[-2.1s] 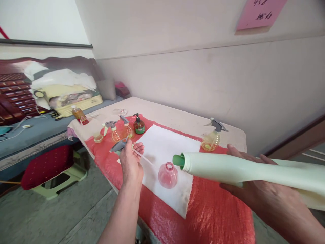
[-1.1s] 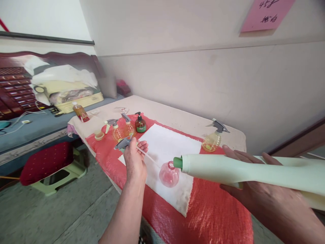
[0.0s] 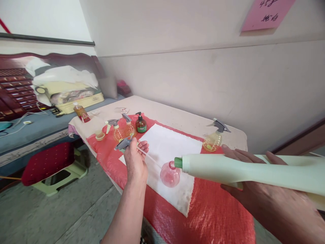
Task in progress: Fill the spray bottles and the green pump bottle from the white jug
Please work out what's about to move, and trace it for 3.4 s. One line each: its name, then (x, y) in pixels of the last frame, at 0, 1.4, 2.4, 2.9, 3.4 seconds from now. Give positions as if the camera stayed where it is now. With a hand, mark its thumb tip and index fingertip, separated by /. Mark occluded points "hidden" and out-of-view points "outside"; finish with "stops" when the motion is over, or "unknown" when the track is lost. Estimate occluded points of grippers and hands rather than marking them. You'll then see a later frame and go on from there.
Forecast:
white jug with green spout: (259, 175) (262, 175) (266, 175) (264, 174) (263, 174)

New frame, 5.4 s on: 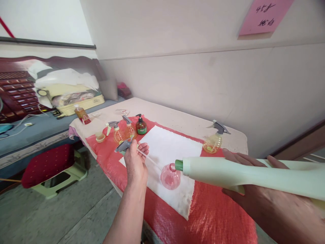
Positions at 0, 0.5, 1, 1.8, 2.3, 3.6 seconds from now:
white jug with green spout: (260, 178) hidden hidden (184, 142) stops
pink clear spray bottle: (171, 177) (171, 177) (171, 177) (170, 175) (171, 177) (178, 172)
grey spray head with mint collar: (124, 146) (124, 146) (123, 146) (133, 145) (142, 141) (151, 147)
left hand: (135, 139)/(139, 143) (134, 139)/(139, 143) (132, 139)/(137, 142) (142, 140)/(146, 143) (156, 140)/(159, 143) (163, 144)/(165, 150)

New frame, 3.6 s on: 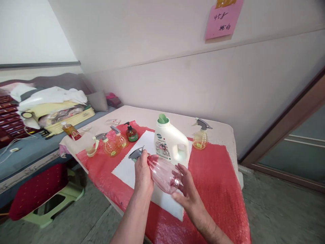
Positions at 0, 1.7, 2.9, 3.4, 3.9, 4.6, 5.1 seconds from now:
pink clear spray bottle: (164, 174) (195, 173) (218, 145) stops
grey spray head with mint collar: (137, 154) (201, 152) (223, 130) stops
yellow ribbed spray bottle: (111, 148) (111, 148) (111, 148) (110, 146) (127, 157) (169, 183) (168, 203)
grey spray head with pale green trigger: (101, 138) (101, 138) (101, 138) (99, 137) (115, 143) (150, 155) (154, 156)
left hand: (147, 149)/(151, 155) (194, 177)/(182, 160) (167, 163)/(166, 157) (118, 142)/(113, 141) unknown
right hand: (176, 187)/(177, 167) (186, 173)/(196, 161) (188, 170)/(201, 161) (178, 176)/(185, 166) (175, 177)/(178, 168) (174, 199)/(170, 175) (180, 205)/(162, 190)

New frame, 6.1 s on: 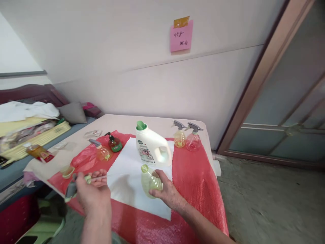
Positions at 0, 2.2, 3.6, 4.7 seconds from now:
white jug with green spout: (151, 146) hidden (190, 162) (190, 162)
yellow ribbed spray bottle: (151, 183) (136, 186) stops
grey spray head with pale green trigger: (73, 188) (77, 180) (81, 179) (81, 179)
left hand: (84, 171)/(90, 175) (103, 162)/(105, 167) stops

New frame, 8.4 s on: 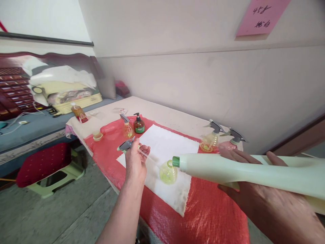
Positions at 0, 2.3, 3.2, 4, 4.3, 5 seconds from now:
white jug with green spout: (256, 174) (189, 143) stops
yellow ribbed spray bottle: (168, 173) (168, 173) (176, 175) (190, 192) (178, 177) (178, 178)
grey spray head with pale green trigger: (126, 146) (121, 145) (138, 143) (162, 149) (153, 147) (159, 148)
left hand: (139, 138)/(138, 144) (132, 137)/(135, 142) (152, 140)/(156, 146) (175, 150)/(174, 158) (167, 145)/(165, 151) (177, 151)/(174, 156)
right hand: (231, 171)/(216, 154) (186, 164)/(193, 155) (175, 184)/(181, 167) (194, 181)/(184, 172) (175, 197)/(181, 165) (169, 202)/(178, 165)

